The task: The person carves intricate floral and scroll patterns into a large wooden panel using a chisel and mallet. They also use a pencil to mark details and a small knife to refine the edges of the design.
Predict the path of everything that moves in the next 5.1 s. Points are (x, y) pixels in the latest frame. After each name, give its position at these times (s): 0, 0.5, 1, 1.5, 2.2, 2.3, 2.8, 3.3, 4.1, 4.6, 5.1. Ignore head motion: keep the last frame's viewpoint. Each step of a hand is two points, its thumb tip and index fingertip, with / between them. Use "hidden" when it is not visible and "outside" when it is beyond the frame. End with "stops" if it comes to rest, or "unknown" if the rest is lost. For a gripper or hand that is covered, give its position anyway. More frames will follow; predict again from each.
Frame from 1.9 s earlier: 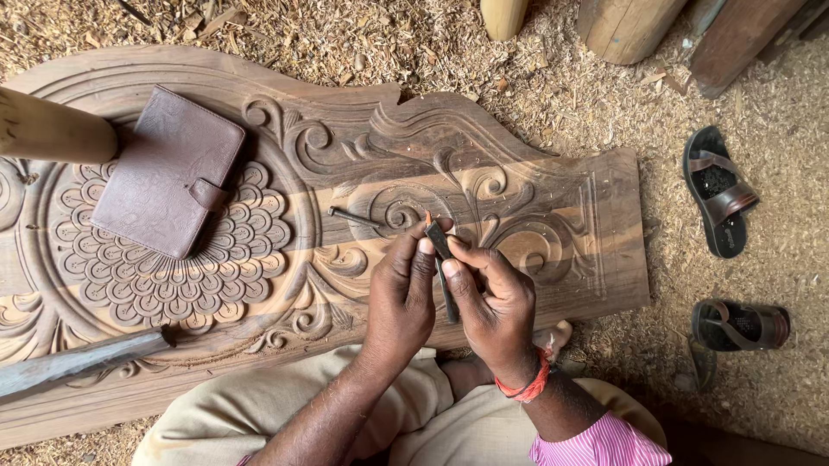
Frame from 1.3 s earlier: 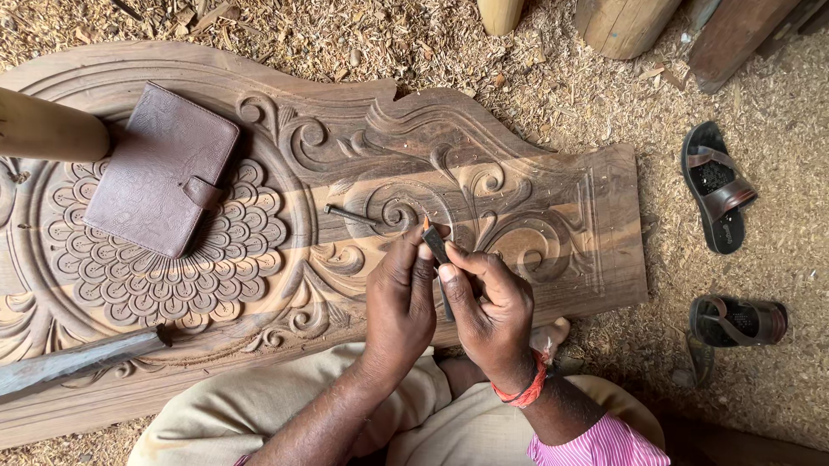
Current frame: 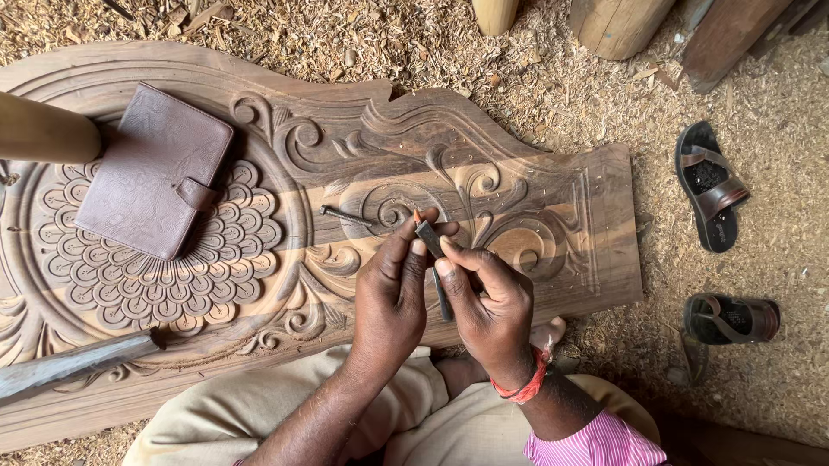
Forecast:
short pencil: (418, 225) (423, 231) (446, 250) (422, 226) (420, 232) (414, 225) (416, 226) (418, 227) (418, 231) (423, 228) (429, 237)
flat dark steel chisel: (431, 242) (438, 244) (493, 226) (435, 240) (436, 239) (429, 242) (463, 219) (430, 241) (441, 236) (433, 242) (485, 214)
left hand: (425, 244)/(431, 211) (432, 254)/(437, 223) (451, 267)/(461, 240) (429, 247)/(438, 219) (426, 248)/(437, 225) (422, 245)/(431, 220) (458, 284)/(466, 268) (425, 249)/(424, 224) (424, 248)/(425, 226) (428, 252)/(422, 224) (439, 259)/(441, 238)
right hand: (443, 264)/(445, 246) (450, 266)/(451, 248) (502, 252)/(505, 231) (450, 261)/(450, 237) (452, 263)/(453, 234) (444, 263)/(444, 237) (471, 249)/(477, 218) (443, 263)/(445, 235) (453, 259)/(452, 230) (446, 263)/(448, 238) (489, 241)/(490, 214)

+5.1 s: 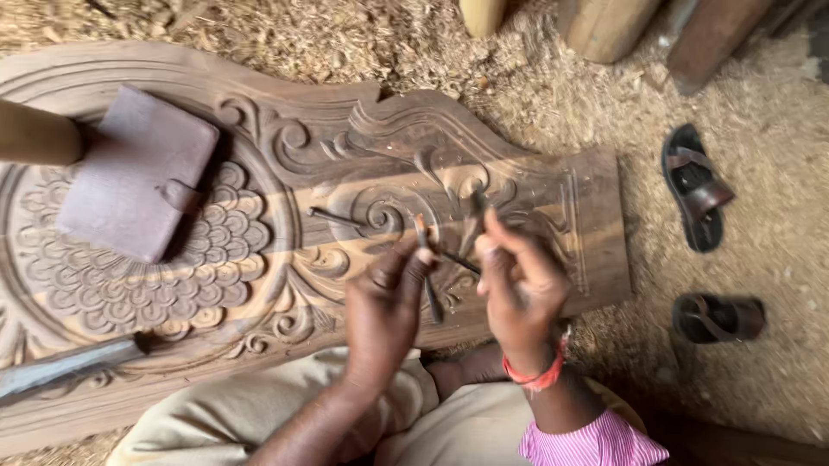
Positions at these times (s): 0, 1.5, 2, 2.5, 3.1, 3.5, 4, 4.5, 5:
short pencil: (422, 238) (409, 225) (435, 245) (414, 234) (425, 242) (419, 240) (419, 239) (437, 259) (421, 239)
flat dark steel chisel: (479, 215) (430, 246) (472, 239) (434, 245) (479, 231) (435, 248) (437, 242) (552, 201) (438, 251)
left hand: (433, 260)/(434, 239) (408, 237)/(403, 218) (428, 257)/(427, 234) (417, 249)/(414, 229) (428, 262)/(429, 245) (421, 253)/(414, 236) (424, 258)/(422, 237) (439, 275)/(443, 256) (421, 254)/(415, 235)
right hand: (482, 242)/(483, 215) (448, 265)/(432, 263) (501, 247)/(489, 236) (454, 267)/(437, 264) (496, 244)/(477, 248) (456, 266)/(440, 272) (459, 260)/(443, 266) (559, 225)/(536, 221) (462, 268)/(446, 276)

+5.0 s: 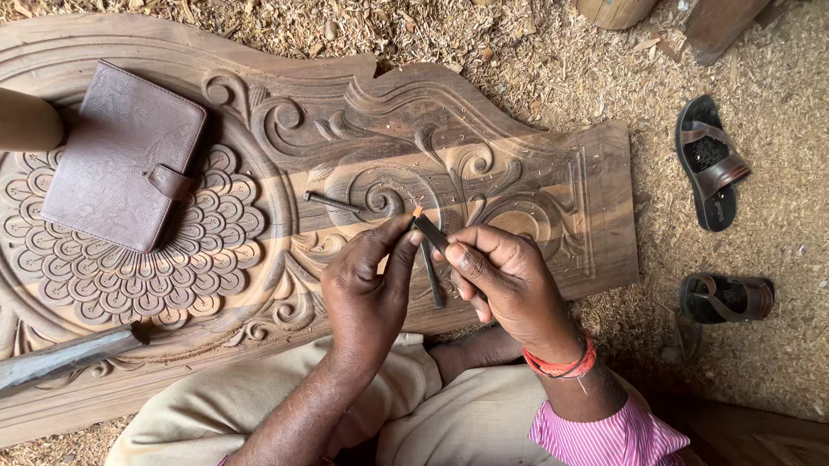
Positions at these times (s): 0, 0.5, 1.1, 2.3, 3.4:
right hand: (458, 252)/(442, 260) (450, 250)/(434, 258) (454, 251)/(437, 257) (442, 262)/(427, 257) (445, 262)/(431, 260)

